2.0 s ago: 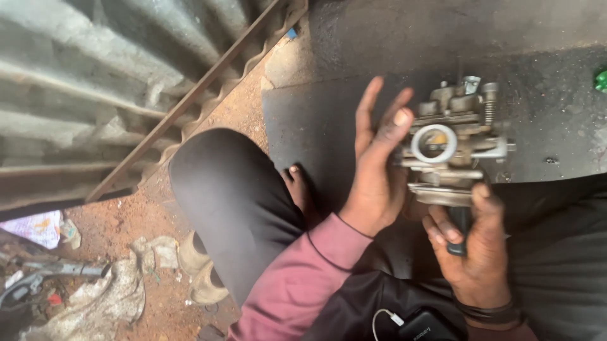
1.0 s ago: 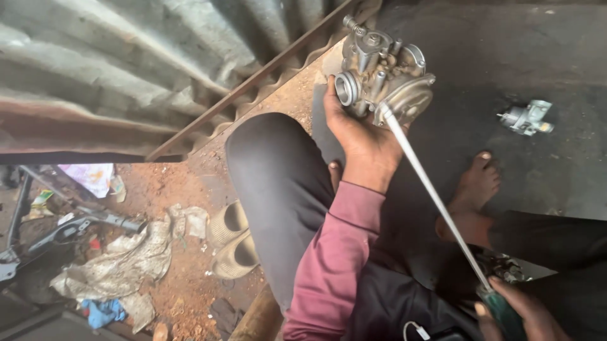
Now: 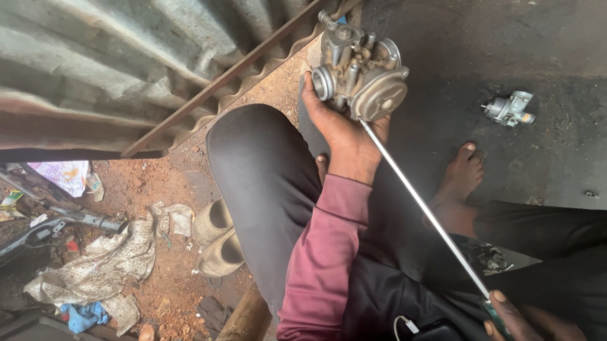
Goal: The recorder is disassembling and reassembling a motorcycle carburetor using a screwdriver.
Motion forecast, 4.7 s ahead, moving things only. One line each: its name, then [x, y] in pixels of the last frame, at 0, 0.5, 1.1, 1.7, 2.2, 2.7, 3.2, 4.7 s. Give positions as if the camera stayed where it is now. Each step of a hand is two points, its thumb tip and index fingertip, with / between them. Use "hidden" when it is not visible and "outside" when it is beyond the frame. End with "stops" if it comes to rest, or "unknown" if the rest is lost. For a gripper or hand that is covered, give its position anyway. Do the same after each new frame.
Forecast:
tarnished carburetor with round cap: [358, 71] [358, 75] [372, 80] [370, 82] [374, 89] [414, 116] [465, 121] [443, 112]
long green-handled screwdriver: [444, 235] [437, 234] [434, 236] [426, 240] [434, 245] [478, 154] [545, 131] [527, 95]
left hand: [304, 77]/[345, 52] [305, 78]/[344, 53] [321, 84]/[357, 66] [323, 81]/[354, 68] [323, 85]/[366, 60] [356, 101]/[410, 79] [410, 98]/[441, 80] [400, 96]/[444, 90]
right hand: [493, 327]/[497, 300] [482, 313]/[488, 296] [465, 309]/[472, 290] [465, 317]/[461, 289] [534, 303]/[511, 293] [467, 171]/[463, 169] [474, 175]/[490, 151] [439, 173]/[491, 136]

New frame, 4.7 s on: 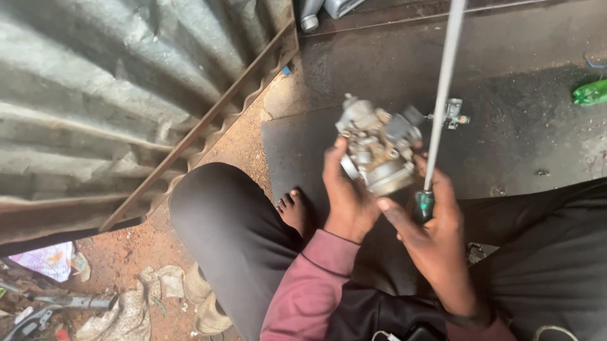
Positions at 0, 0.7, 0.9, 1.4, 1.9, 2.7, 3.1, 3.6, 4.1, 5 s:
tarnished carburetor with round cap: [377, 147] [299, 112] [307, 114] [316, 113] [312, 114] [317, 108] [312, 105] [316, 106] [320, 102] [322, 106]
long green-handled screwdriver: [439, 123] [430, 252] [431, 247] [429, 245] [428, 243] [423, 242] [426, 240] [420, 242] [412, 236] [411, 234]
left hand: [338, 139]/[376, 125] [260, 122]/[294, 99] [268, 122]/[303, 99] [281, 119]/[312, 98] [297, 118]/[319, 98] [301, 112]/[338, 98] [300, 110]/[332, 96] [305, 111]/[336, 99] [317, 113]/[336, 100] [318, 110]/[338, 103]
right hand: [387, 201]/[421, 161] [507, 296]/[492, 318] [508, 314]/[502, 313] [494, 324]/[499, 309] [491, 320]/[499, 315] [486, 320]/[496, 321] [497, 327]/[506, 323] [481, 314]/[489, 312] [465, 300]/[471, 273] [455, 289]/[464, 277]

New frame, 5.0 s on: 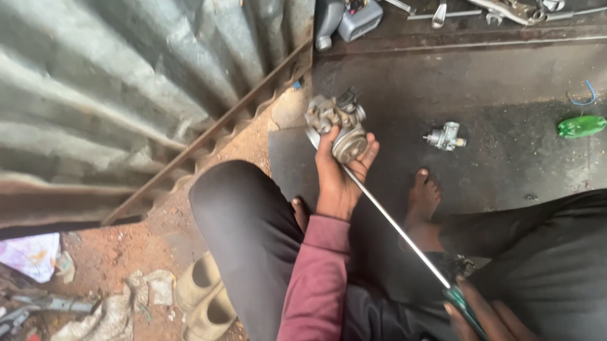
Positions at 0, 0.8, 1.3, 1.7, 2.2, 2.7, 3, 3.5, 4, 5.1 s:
tarnished carburetor with round cap: [337, 125] [334, 117] [331, 127] [353, 116] [378, 127] [361, 130] [387, 154] [534, 187] outside [498, 131]
long green-handled screwdriver: [414, 248] [406, 238] [489, 234] [387, 201] [365, 201] [344, 201] [330, 201] stops
light grey carburetor: [461, 266] [461, 266] [461, 266] [461, 266] [461, 266] [461, 266] [461, 266] hidden hidden [446, 289]
left hand: [333, 129]/[352, 124] [333, 127]/[345, 119] [339, 131]/[338, 127] [373, 145]/[334, 118] [395, 154]/[356, 120] [362, 152]/[358, 130] [348, 167]/[404, 165] [475, 258]/[476, 190] [440, 176]/[445, 155] [371, 263]/[377, 246]
right hand: [452, 309]/[461, 297] [442, 300]/[441, 274] [514, 327]/[510, 297] [403, 232]/[408, 206] [394, 236]/[386, 222] [459, 211]/[442, 191] outside/[592, 152] [507, 250]/[518, 180] outside [447, 292]/[462, 265]

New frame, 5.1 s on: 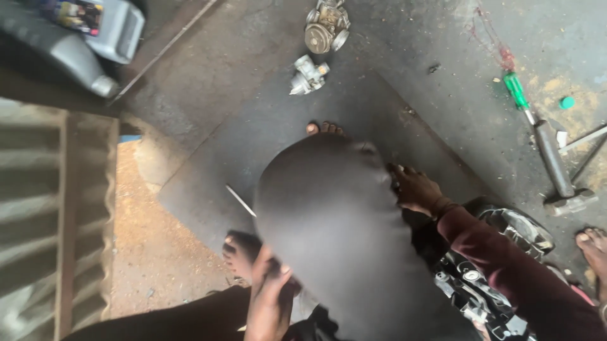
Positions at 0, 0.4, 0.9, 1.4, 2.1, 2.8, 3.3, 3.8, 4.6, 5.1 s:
long green-handled screwdriver: [244, 204] [244, 204] [244, 204] [244, 204] [244, 204] [296, 214] [295, 165] [365, 228] [326, 129] [284, 151]
light grey carburetor: [396, 185] [433, 152] outside [351, 269] [244, 297] [238, 335] [209, 312] [180, 263] [231, 211] [260, 202]
left hand: [289, 272]/[288, 246] [295, 262]/[296, 245] [322, 339]/[314, 301] outside/[291, 295] outside/[231, 319] outside/[183, 318] outside/[190, 311] [130, 307]/[156, 275] [221, 252]/[219, 215] [257, 251]/[214, 212]
right hand: [392, 200]/[391, 166] [428, 170]/[434, 128] [543, 206]/outside outside outside [321, 232]/[314, 230] [320, 224]/[301, 198] [366, 237]/[345, 214] [280, 189]/[277, 171] [284, 254]/[281, 209]

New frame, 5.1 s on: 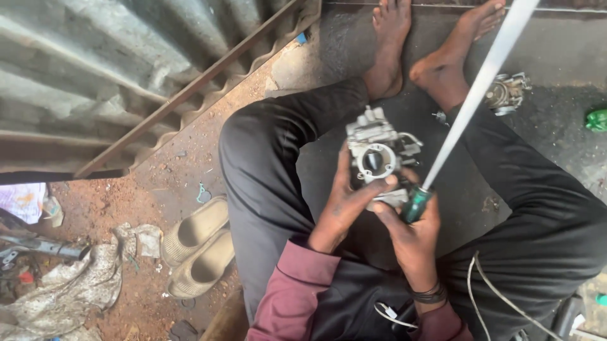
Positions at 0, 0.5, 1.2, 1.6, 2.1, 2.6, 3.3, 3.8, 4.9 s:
long green-handled screwdriver: [455, 133] [495, 142] [487, 185] [444, 136] [382, 260] [392, 258] [387, 263] [393, 256] [359, 183]
light grey carburetor: [379, 159] [394, 163] [378, 168] [365, 155] [325, 127] [331, 125] [329, 127] [343, 117] [322, 47]
left hand: [390, 178]/[362, 133] [404, 183]/[365, 140] [383, 174]/[360, 148] [365, 161]/[352, 135] [309, 127]/[330, 107] [316, 126]/[334, 104] [321, 133]/[324, 108] [346, 121]/[326, 92] [328, 58]/[293, 27]
right hand: [378, 206]/[406, 173] [405, 199]/[416, 187] [391, 210]/[408, 201] [391, 212]/[395, 199] [411, 324]/[419, 296] [434, 216]/[480, 182] [435, 201]/[474, 169] [417, 314]/[435, 304] [345, 163]/[343, 161]

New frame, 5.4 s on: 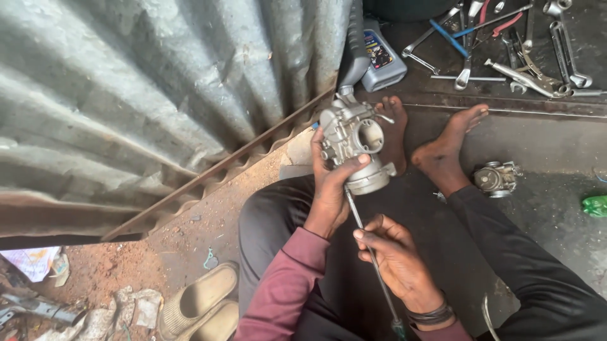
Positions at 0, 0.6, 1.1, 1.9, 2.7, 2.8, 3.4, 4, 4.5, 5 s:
long green-handled screwdriver: [377, 270] [373, 269] [370, 260] [394, 249] [404, 255] [404, 256] [400, 269] hidden hidden [484, 267]
light grey carburetor: [356, 147] [359, 148] [348, 145] [358, 149] [359, 148] [361, 150] [367, 167] [376, 223] [298, 175] [353, 177]
left hand: [363, 159]/[329, 121] [364, 163]/[334, 123] [347, 153]/[338, 124] [348, 155]/[358, 132] [350, 156]/[361, 133] [355, 158]/[356, 129] [373, 184]/[343, 138] [383, 157]/[366, 135] [385, 89]/[376, 85] [343, 183]/[353, 161]
right hand: [363, 233]/[368, 233] [363, 254]/[362, 259] [371, 275]/[366, 258] [396, 259]/[393, 223] [414, 258]/[384, 240] [408, 262]/[383, 239] [396, 277]/[389, 252] [438, 122]/[472, 99] [438, 89]/[503, 74] [437, 117]/[499, 89]

